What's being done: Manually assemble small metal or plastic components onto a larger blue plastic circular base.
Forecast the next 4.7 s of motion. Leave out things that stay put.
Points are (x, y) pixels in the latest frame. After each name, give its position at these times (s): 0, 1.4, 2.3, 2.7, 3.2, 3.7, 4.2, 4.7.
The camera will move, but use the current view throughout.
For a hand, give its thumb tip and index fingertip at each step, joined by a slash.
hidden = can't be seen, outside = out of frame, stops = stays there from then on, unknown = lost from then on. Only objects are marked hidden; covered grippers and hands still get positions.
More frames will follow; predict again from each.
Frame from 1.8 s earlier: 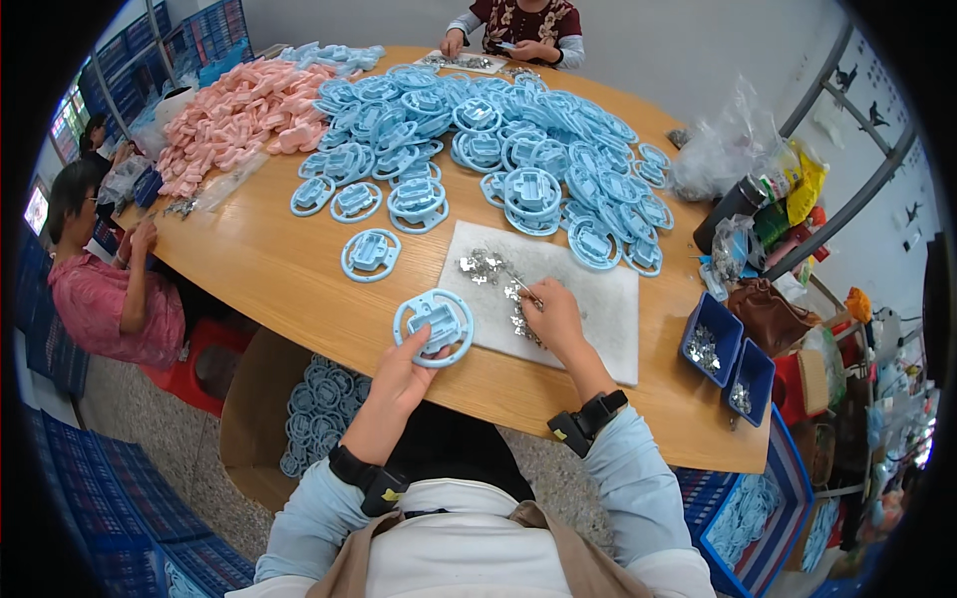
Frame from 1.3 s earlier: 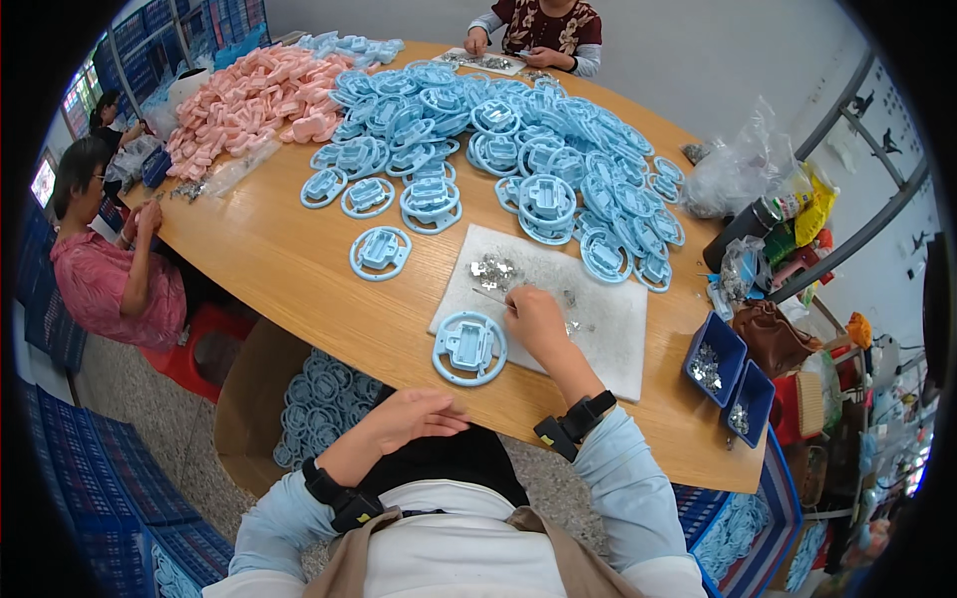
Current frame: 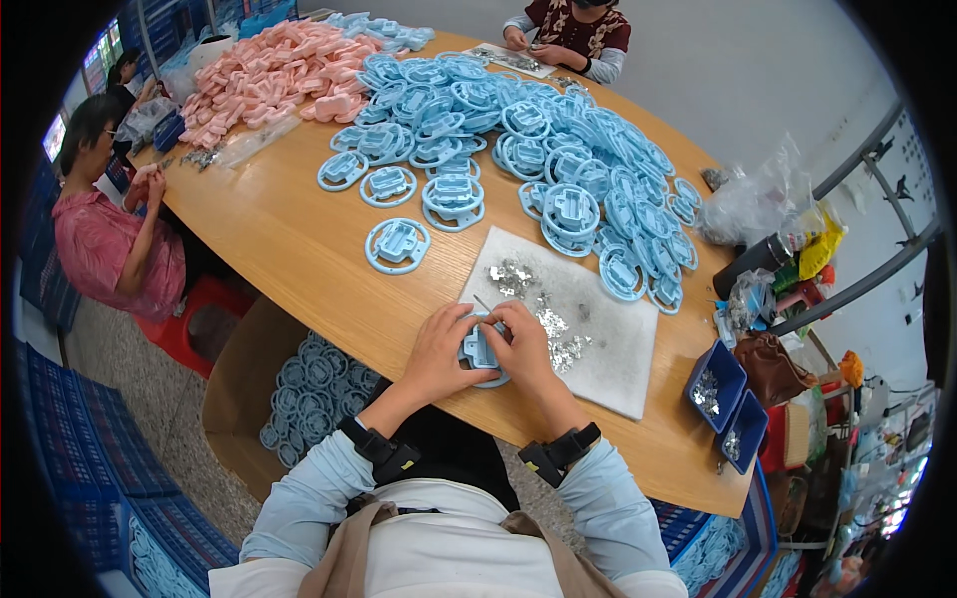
right hand: (484, 328)/(490, 324) (489, 341)/(485, 332) (485, 340)/(487, 323) (487, 334)/(489, 323) (485, 335)/(489, 319) (496, 342)/(494, 316) (504, 362)/(491, 334) (503, 361)/(492, 333)

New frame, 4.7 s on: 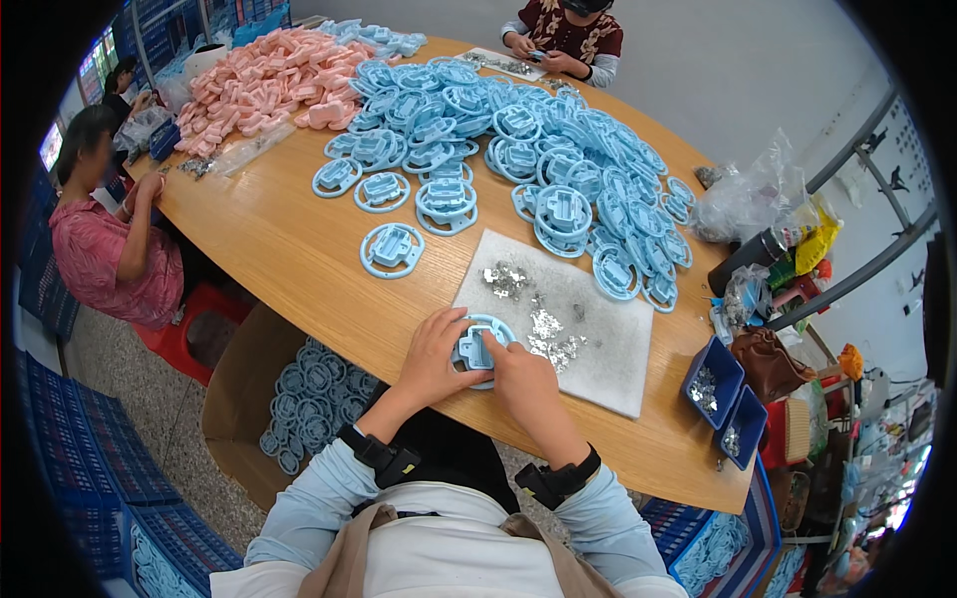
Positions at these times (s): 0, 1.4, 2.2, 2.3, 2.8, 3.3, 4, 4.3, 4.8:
left hand: (486, 372)/(471, 323) (483, 373)/(471, 323) (488, 377)/(472, 325) (489, 379)/(472, 325) (485, 367)/(454, 320) (468, 343)/(476, 333) stops
right hand: (499, 363)/(487, 335) (498, 367)/(489, 336) (519, 348)/(530, 317) (514, 352)/(529, 319) (511, 353)/(509, 328) (511, 363)/(507, 329) (495, 378)/(484, 343) (496, 381)/(485, 344) (485, 384)/(483, 348)

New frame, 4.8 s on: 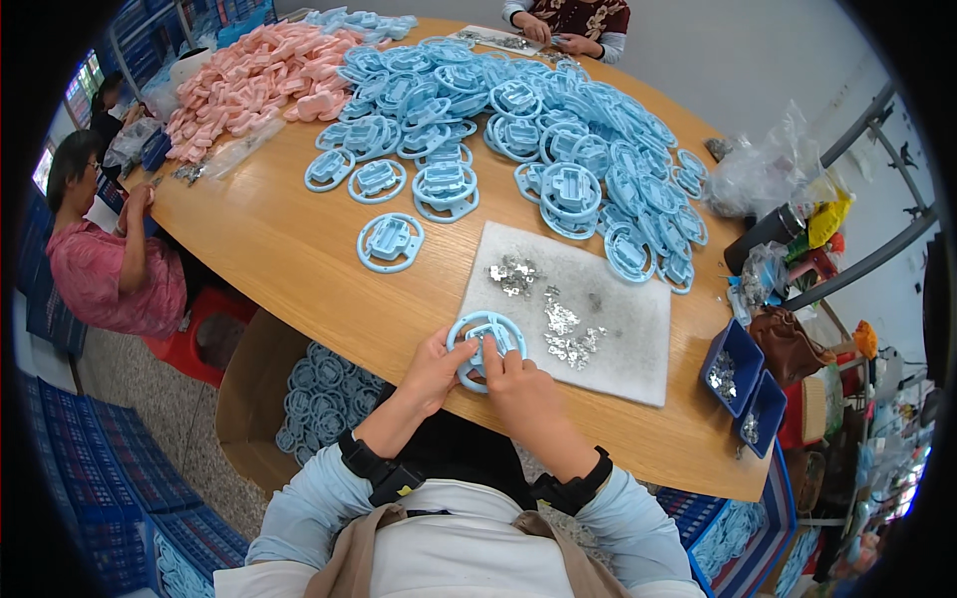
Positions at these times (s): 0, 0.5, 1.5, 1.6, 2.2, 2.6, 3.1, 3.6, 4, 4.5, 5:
light blue plastic steering wheel base: (484, 350) (488, 352) (495, 383) (497, 381) (514, 388) (508, 384) (492, 372) (458, 342) (459, 322) (456, 351) (461, 400)
thin metal pick tool: hidden hidden (532, 344) (533, 348) (575, 339) (599, 334) (626, 327) hidden hidden hidden (502, 366)
left hand: (476, 340)/(481, 330) (471, 336)/(483, 329) (492, 371)/(490, 364) (498, 375)/(495, 366) (496, 398)/(503, 356) (495, 395)/(500, 355) (500, 373)/(501, 358) (451, 324)/(454, 309) (452, 295)/(463, 287) (457, 319)/(467, 297) (470, 342)/(478, 345)
right hand: (495, 378)/(491, 341) (513, 354)/(508, 325) (524, 371)/(518, 345) (525, 371)/(519, 348) (542, 414)/(532, 411) (536, 411)/(527, 404) (617, 335)/(617, 321) (600, 340)/(598, 337) (594, 330)/(594, 327) (591, 333)/(596, 330) (498, 378)/(507, 369)

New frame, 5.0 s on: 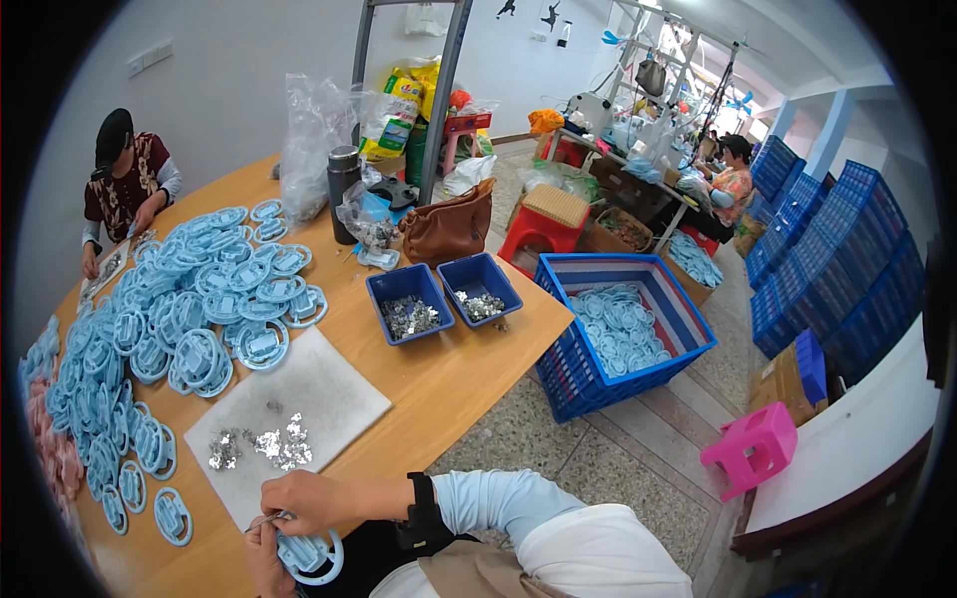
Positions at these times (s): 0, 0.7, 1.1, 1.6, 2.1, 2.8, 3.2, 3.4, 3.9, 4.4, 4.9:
light blue plastic steering wheel base: (307, 552) (283, 515) (267, 485) (261, 484) (243, 473) (247, 481) (240, 487) (237, 498) (234, 498) (236, 494) (220, 514)
thin metal pick tool: (274, 517) (259, 479) (247, 449) (236, 445) (215, 427) (242, 451) (218, 463) (218, 473) hidden hidden hidden
left hand: (260, 519)/(269, 514) (248, 488)/(256, 490) (238, 454)/(243, 461) (236, 463)/(238, 443) (210, 443)/(222, 435) (215, 456)/(230, 457) (209, 462)/(228, 461) (211, 463)/(228, 464) (210, 469)/(228, 469) (204, 466)/(225, 466) (206, 499)/(217, 490)
right hand: (282, 525)/(278, 515) (263, 492)/(262, 484) (247, 455)/(247, 447) (244, 454)/(241, 445) (215, 444)/(217, 435) (245, 462)/(236, 454) (229, 476)/(225, 466) (227, 480)/(223, 473) (231, 485)/(222, 478) (224, 480)/(224, 457) (213, 505)/(206, 477)

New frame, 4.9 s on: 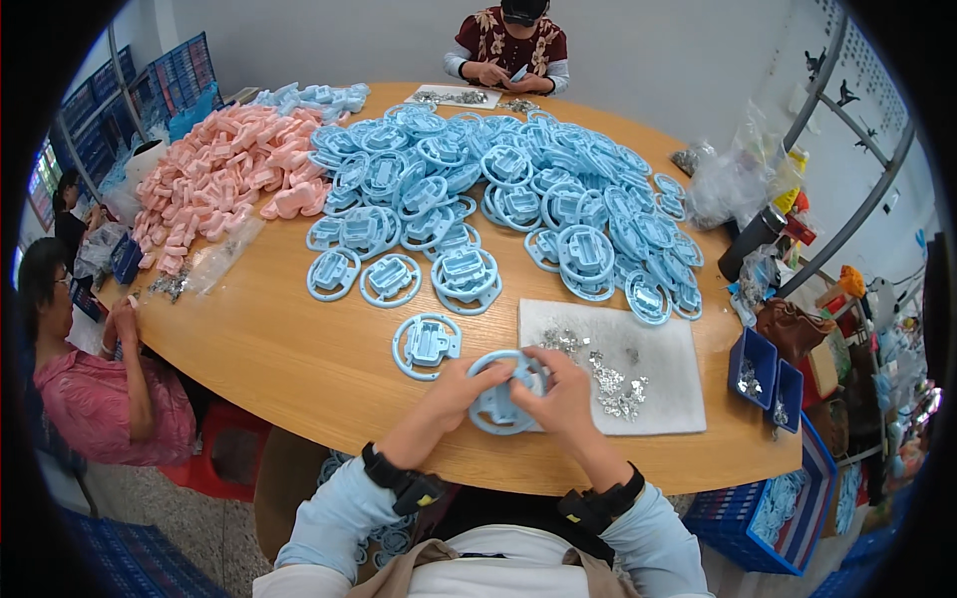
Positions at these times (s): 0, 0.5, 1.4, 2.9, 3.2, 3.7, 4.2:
light blue plastic steering wheel base: (426, 345) (420, 356) (463, 379) (535, 418) (532, 418) (538, 420) (544, 406)
left hand: (506, 369)/(513, 368) (300, 454)/(288, 442) (464, 408)/(457, 351) (529, 442)/(536, 394) (529, 441)/(533, 397) (529, 441)/(540, 399) (546, 429)/(543, 379)
right hand: (515, 382)/(526, 354) (425, 392)/(412, 351) (571, 370)/(574, 367) (551, 406)/(547, 394) (548, 411)/(547, 401) (549, 404)/(547, 396) (568, 417)/(563, 386)

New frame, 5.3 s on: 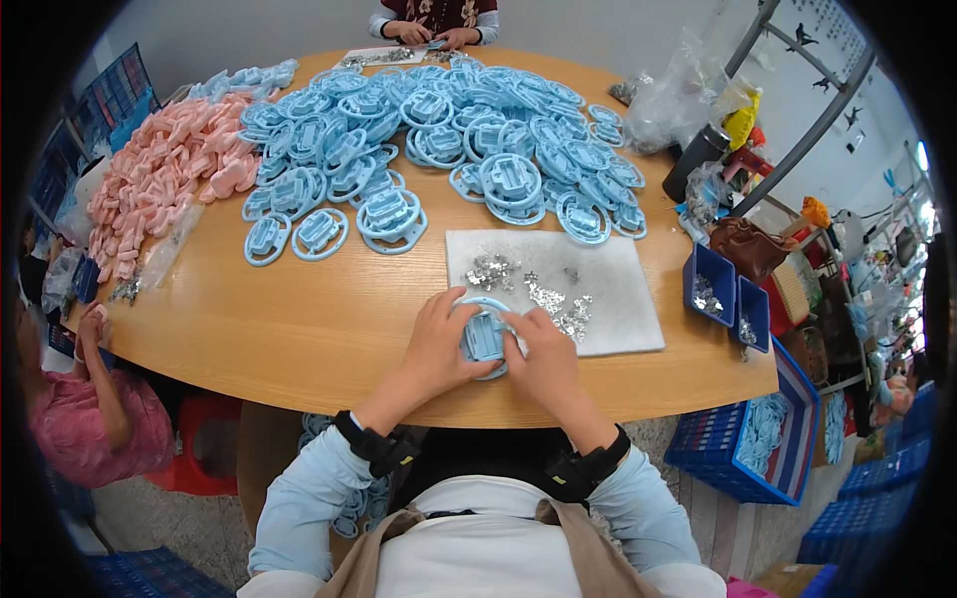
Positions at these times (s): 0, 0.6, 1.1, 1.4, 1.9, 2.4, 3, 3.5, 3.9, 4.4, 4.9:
light blue plastic steering wheel base: (483, 338) (470, 368) (470, 327) (464, 320) (484, 335) (484, 339) (483, 338) (480, 342) (477, 339) (491, 334) (489, 334)
thin metal pick tool: hidden (516, 327) (557, 296) (571, 292) (549, 297) (525, 301) (503, 308) (467, 315) (466, 325) hidden hidden
left hand: (489, 353)/(479, 305) (466, 356)/(471, 348) (458, 329)/(462, 321) (449, 323)/(460, 318) (477, 369)/(474, 314) (487, 367)/(480, 309) (485, 367)/(480, 306) (491, 366)/(479, 306) (490, 362)/(479, 305) stops
right hand: (507, 341)/(507, 313) (483, 357)/(483, 331) (553, 304)/(554, 296) (564, 312)/(569, 308) (537, 326)/(537, 321) (525, 325)/(533, 325) (506, 315)/(508, 311) (483, 323)/(477, 313) (485, 328)/(483, 318) (506, 354)/(490, 322) (505, 356)/(496, 321)

